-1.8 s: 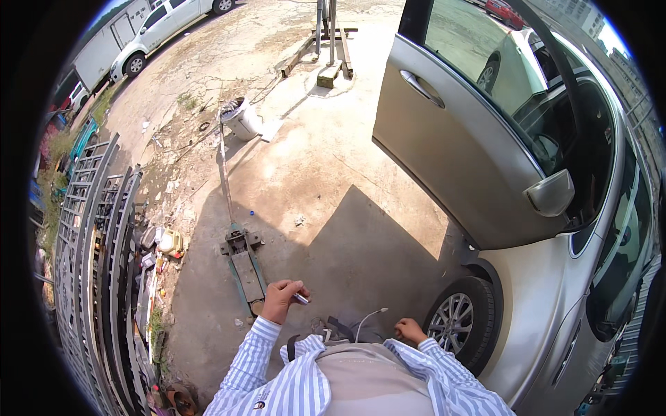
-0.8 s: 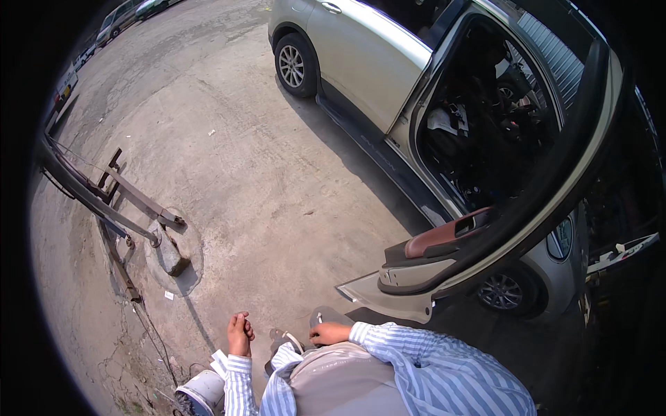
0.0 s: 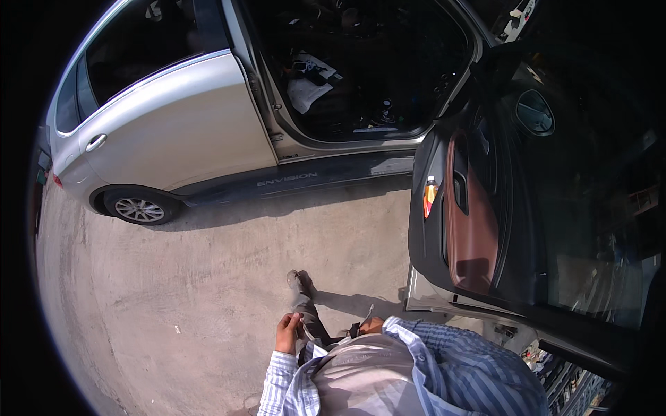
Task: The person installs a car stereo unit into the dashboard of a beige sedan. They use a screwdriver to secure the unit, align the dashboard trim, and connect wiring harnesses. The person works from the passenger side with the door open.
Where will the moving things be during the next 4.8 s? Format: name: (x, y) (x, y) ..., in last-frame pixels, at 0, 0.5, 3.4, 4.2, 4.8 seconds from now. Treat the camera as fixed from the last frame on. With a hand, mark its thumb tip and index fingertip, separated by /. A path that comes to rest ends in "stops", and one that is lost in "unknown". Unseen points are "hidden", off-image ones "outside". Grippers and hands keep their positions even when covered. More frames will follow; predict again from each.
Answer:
teal-handled screwdriver: hidden hidden (398, 78) (404, 43) (422, 43)
left hand: (294, 313)/(300, 316) (285, 180)/(284, 186) (402, 56)/(402, 57) (417, 41)/(425, 46) (432, 45)/(436, 42)
right hand: (363, 336)/(364, 335) (332, 255)/(334, 257) (395, 80)/(401, 78) (395, 45)/(399, 42) (403, 35)/(407, 37)

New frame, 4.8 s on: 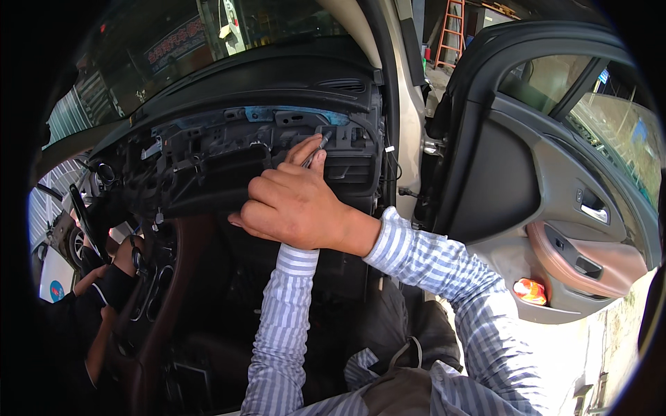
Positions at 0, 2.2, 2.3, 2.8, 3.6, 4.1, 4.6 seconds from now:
teal-handled screwdriver: (300, 172) (313, 163) (308, 169) (314, 173) (326, 177) (328, 162) (338, 154)
left hand: (316, 147)/(307, 130) (354, 137)/(345, 125) (353, 137)/(344, 125) (352, 142)/(343, 123) (351, 142)/(341, 124) (352, 136)/(344, 124) (356, 132)/(346, 125)
right hand: (241, 217)/(259, 209) (339, 182)/(327, 170) (344, 192)/(325, 184) (343, 196)/(323, 182) (348, 199)/(328, 182) (338, 184)/(337, 159) (357, 173)/(353, 151)

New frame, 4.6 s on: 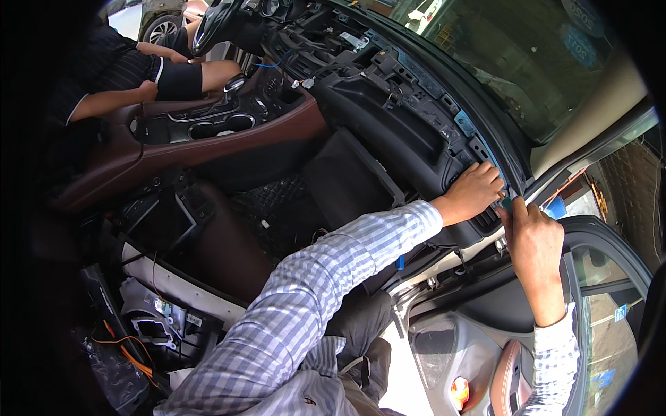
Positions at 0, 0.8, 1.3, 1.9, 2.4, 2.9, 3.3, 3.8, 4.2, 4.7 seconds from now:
teal-handled screwdriver: (507, 203) (505, 196) (520, 215) (541, 240) (534, 221) (494, 209) (490, 205) (490, 199) (494, 203) (496, 196)
left hand: (498, 196)/(496, 186) (500, 194)/(497, 182) (496, 185)/(492, 180) (493, 182)/(494, 178) (487, 170)/(492, 166) (486, 169)/(492, 170) (484, 170)/(492, 169) (483, 172)/(493, 171) (482, 196)/(490, 189) (494, 196)/(493, 186)
right hand: (505, 221)/(516, 210) (500, 215)/(510, 205) (520, 247)/(522, 223) (541, 261)/(547, 249) (529, 243)/(538, 228) (483, 235)/(482, 216) (468, 238)/(474, 224) (470, 232)/(472, 215) (475, 235)/(477, 221) (479, 220)/(484, 201)

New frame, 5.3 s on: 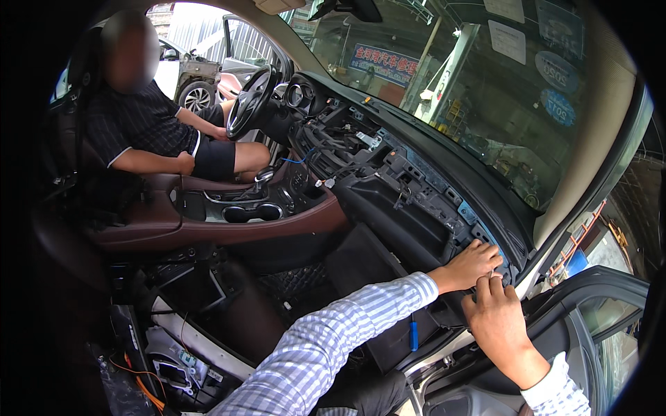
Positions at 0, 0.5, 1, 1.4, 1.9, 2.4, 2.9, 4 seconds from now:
teal-handled screwdriver: (491, 278) (471, 284) (486, 259) (445, 266) (446, 251) (445, 249) (451, 251) hidden
left hand: (499, 279)/(495, 265) (467, 256)/(466, 252) (431, 221)/(438, 226) (464, 256)/(459, 241) (461, 258)/(460, 240) (463, 253)/(461, 240) (462, 251)/(456, 240) (472, 254)/(468, 241)
right hand: (478, 310)/(477, 295) (458, 319)/(465, 304) (484, 282)/(486, 265) (432, 292)/(435, 279) (419, 242)/(426, 249) (409, 250)/(419, 248) (431, 274)/(442, 262) (441, 271)/(443, 254)

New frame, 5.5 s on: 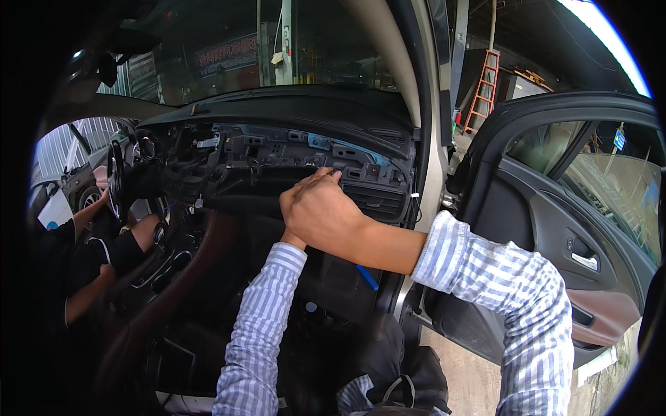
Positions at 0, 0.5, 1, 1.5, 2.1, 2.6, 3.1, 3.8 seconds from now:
teal-handled screwdriver: hidden hidden (330, 185) (325, 193) (321, 187) (310, 190) (315, 186) (312, 197)
left hand: (334, 194)/(334, 175) (342, 192)/(334, 185) (349, 177)/(337, 173) (346, 180)/(339, 171) (341, 175)/(325, 174) (342, 180)/(323, 176) stops
right hand: (307, 210)/(306, 192) (316, 216)/(300, 196) (328, 225)/(307, 209) (326, 231)/(314, 216) (313, 219)/(308, 203) (299, 221)/(300, 206) (301, 220)/(298, 204) (306, 233)/(301, 216)

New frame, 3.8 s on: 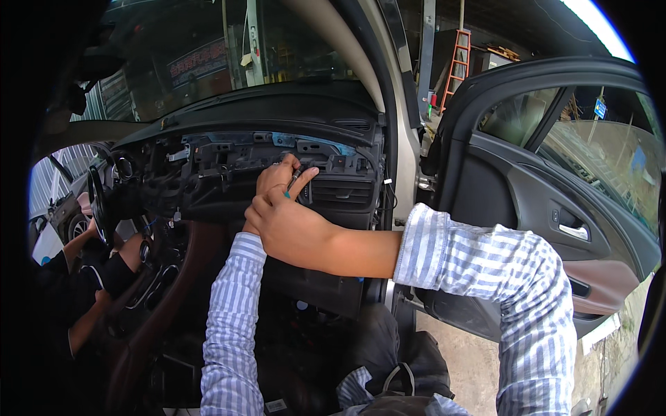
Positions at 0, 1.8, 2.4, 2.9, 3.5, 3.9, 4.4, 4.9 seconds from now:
teal-handled screwdriver: (287, 193) (266, 189) (262, 182) (265, 169) (269, 168) (271, 168) (280, 165) (270, 161)
left hand: (316, 171)/(296, 172) (264, 184)/(267, 171) (284, 173)/(278, 164) (293, 159)/(282, 156) (284, 164)/(281, 164) (296, 161)/(296, 163) stops
right hand: (284, 230)/(278, 214) (265, 214)/(255, 198) (247, 213)/(242, 201) (226, 187)/(236, 185) (214, 212)/(225, 195) (266, 184)/(256, 181) (273, 181)/(258, 181) (264, 181)/(245, 174)

